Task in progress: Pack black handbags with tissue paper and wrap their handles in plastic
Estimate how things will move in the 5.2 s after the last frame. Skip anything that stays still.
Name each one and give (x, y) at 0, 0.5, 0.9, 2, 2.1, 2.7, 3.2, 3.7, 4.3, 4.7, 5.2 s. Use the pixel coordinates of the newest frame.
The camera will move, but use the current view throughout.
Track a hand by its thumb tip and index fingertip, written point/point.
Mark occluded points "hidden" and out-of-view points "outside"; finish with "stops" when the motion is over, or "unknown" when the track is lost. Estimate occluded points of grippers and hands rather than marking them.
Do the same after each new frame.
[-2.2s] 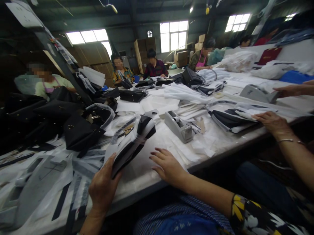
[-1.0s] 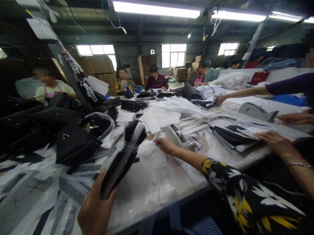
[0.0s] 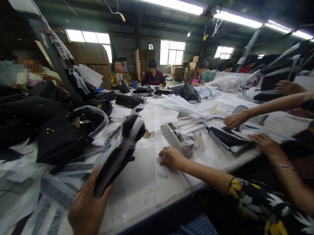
black handbag wrapped in tissue: (119, 153) (121, 152) (119, 150) (121, 149) (121, 148) (147, 157) (159, 180) (157, 180) (153, 180) (159, 175) (159, 179)
clear plastic strip: (160, 160) (163, 163) (148, 199) (155, 170) (155, 170) (155, 170) (143, 154) (136, 145) (129, 157) (132, 190) (142, 197)
left hand: (107, 179)/(94, 166) (109, 177)/(96, 164) (108, 178)/(94, 164) (107, 180)/(95, 166) (108, 178)/(96, 164) (126, 194)/(126, 181) (140, 209)/(153, 197) (146, 207)/(154, 198) (145, 209)/(156, 194) (146, 209)/(153, 194) (138, 211)/(145, 197)
right hand: (161, 163)/(159, 157) (160, 140)/(158, 141) (144, 193)/(142, 191) (135, 192)/(134, 170) (134, 194)/(134, 169) (170, 170)/(167, 165) (150, 158)/(149, 158) (132, 150)/(137, 152) (133, 158)/(131, 159) (141, 200)/(130, 203) (152, 212)/(141, 212)

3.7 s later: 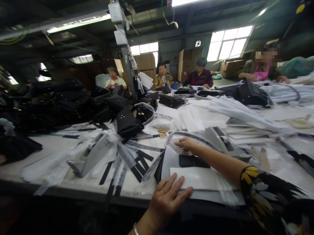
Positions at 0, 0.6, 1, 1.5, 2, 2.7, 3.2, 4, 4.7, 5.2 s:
black handbag wrapped in tissue: (196, 175) (193, 173) (198, 171) (199, 174) (200, 176) (199, 173) (199, 173) (195, 174) (195, 168) (201, 172)
clear plastic strip: (176, 140) (173, 146) (175, 171) (183, 180) (183, 188) (180, 174) (181, 171) (177, 168) (179, 168) (181, 173)
left hand: (183, 192)/(192, 188) (183, 193)/(194, 185) (183, 193)/(191, 185) (177, 191)/(183, 184) (171, 187)/(180, 178) (176, 192)/(181, 181) (178, 189)/(180, 178) (175, 191)/(185, 184) stops
right hand: (171, 143)/(175, 147) (176, 148)/(174, 149) (182, 182)/(173, 179) (192, 196)/(182, 191) (193, 211)/(182, 207) (184, 192)/(182, 183) (182, 186)/(182, 182) (176, 156)/(180, 160) (214, 221)/(201, 208) (196, 218)/(187, 213)

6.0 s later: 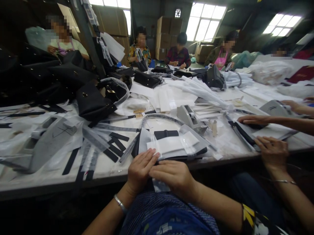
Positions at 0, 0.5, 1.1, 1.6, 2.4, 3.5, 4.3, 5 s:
clear plastic strip: (155, 153) (155, 151) (154, 150) (154, 144) (154, 145) (155, 144) (154, 149) (155, 149)
piece of clear tape: hidden hidden hidden hidden (194, 119) (209, 127) (153, 146) (154, 146)
right hand: (158, 178)/(150, 177) (154, 148)/(151, 148) (152, 145)/(145, 134) (153, 138)/(149, 128) (194, 113)/(194, 118) (210, 132)/(210, 134) (156, 146)/(158, 144) (152, 145)/(155, 139)

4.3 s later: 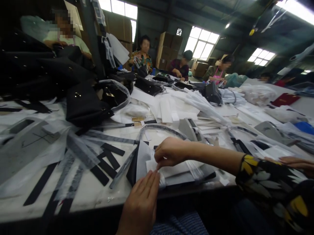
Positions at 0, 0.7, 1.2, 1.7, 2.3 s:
piece of clear tape: (155, 167) (154, 164) (153, 158) (152, 153) (151, 154)
right hand: (159, 167)/(161, 165) (152, 164)/(155, 155) (150, 158)/(152, 148) (149, 149)/(149, 146) (148, 145)/(151, 150)

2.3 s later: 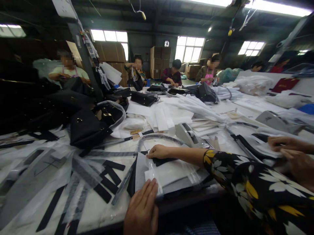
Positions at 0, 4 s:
right hand: (146, 156)/(151, 161) (219, 78)/(207, 83)

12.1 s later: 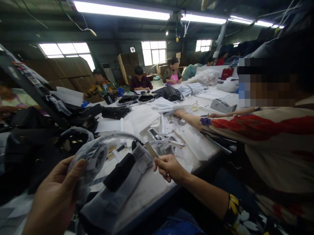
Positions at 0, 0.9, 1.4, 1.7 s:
black handbag wrapped in tissue: (120, 189) (104, 211) (102, 211) (107, 206)
coiled strap wrapped in plastic: (90, 164) (83, 177) (87, 181) (87, 185)
brown paper hang tag: (152, 153) (133, 165) (116, 176) (115, 177)
left hand: (90, 161)/(83, 156) (90, 166)/(88, 160) (93, 167)/(88, 157) (88, 166)/(78, 150)

